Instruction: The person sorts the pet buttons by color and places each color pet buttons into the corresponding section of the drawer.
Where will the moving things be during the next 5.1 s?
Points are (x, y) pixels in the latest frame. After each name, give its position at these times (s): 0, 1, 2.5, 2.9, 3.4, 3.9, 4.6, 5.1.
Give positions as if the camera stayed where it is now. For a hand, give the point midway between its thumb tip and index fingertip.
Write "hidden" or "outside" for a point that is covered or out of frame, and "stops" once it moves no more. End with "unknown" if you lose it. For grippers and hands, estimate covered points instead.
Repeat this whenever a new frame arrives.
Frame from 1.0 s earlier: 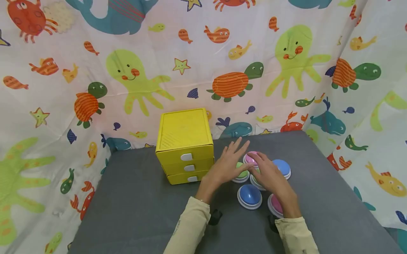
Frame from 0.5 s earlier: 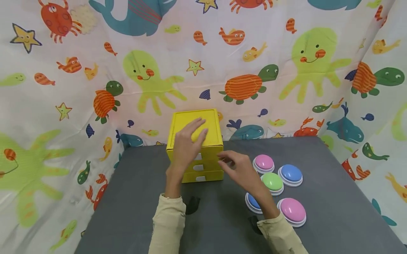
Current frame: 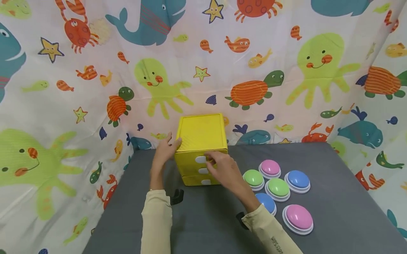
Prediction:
yellow top drawer: (200, 158) (196, 161) (198, 172) stops
pink pet button: (270, 169) (270, 169) (270, 169) (270, 169) (270, 169) (270, 169) (266, 162) (260, 146)
left hand: (179, 134) (182, 144) stops
right hand: (207, 159) (202, 163) (201, 189) (199, 188) (244, 148) (263, 163) (264, 162) (257, 146)

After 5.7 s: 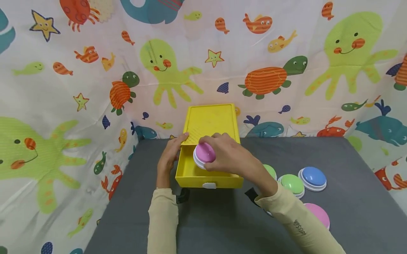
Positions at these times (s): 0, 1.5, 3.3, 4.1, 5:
pink pet button: (205, 154) (197, 167) stops
pink pet button: (317, 215) (317, 215) (311, 209) (267, 163) (220, 163)
right hand: (203, 156) (212, 156) (306, 205) (260, 162) (216, 165)

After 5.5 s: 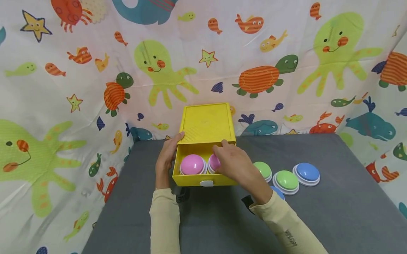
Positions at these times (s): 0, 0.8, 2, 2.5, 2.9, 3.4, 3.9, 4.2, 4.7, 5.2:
yellow top drawer: (207, 169) (207, 168) (205, 151) stops
yellow middle drawer: hidden hidden (206, 163) (206, 163) (206, 163) (208, 163) (208, 167) (210, 168) (210, 173) (210, 174)
right hand: (215, 163) (211, 182) (212, 153) (211, 150) (217, 157) (213, 164) (214, 167) (219, 179) (221, 190) (218, 194)

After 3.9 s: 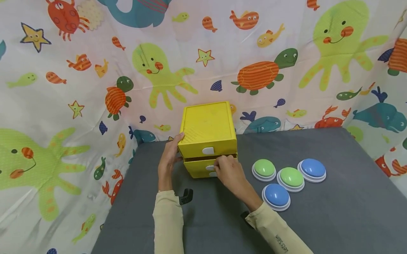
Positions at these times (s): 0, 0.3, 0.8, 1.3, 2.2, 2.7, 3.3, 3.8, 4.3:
yellow middle drawer: (209, 167) (210, 168) (211, 173) stops
green pet button: (264, 169) (264, 169) (264, 169) (264, 169) (264, 169) (264, 169) (257, 171) (258, 168) (246, 151)
right hand: (215, 167) (220, 179) (221, 189) (219, 193) (216, 186) (254, 157) (258, 168) (255, 165) (247, 145)

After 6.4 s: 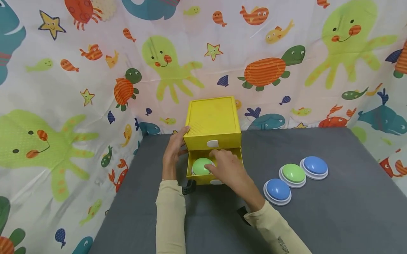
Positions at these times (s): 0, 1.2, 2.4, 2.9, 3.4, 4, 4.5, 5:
green pet button: (293, 174) (288, 172) (267, 155) (228, 157) (221, 160) (221, 163) (223, 160) (223, 160)
right hand: (209, 161) (286, 172) (265, 155) (229, 158) (224, 165) (224, 164) (222, 164) (219, 179)

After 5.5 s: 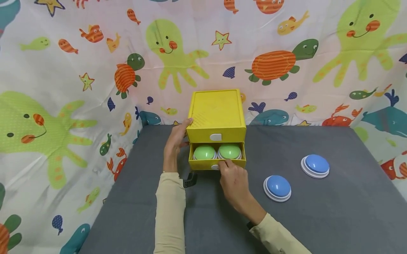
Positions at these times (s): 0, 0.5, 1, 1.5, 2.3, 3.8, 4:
yellow middle drawer: (217, 159) (215, 151) stops
yellow bottom drawer: hidden (215, 160) (215, 160) (215, 160) (216, 159) (218, 169) (218, 169)
right hand: (222, 164) (221, 151) (221, 150) (223, 155) (220, 162) (224, 183) (224, 183)

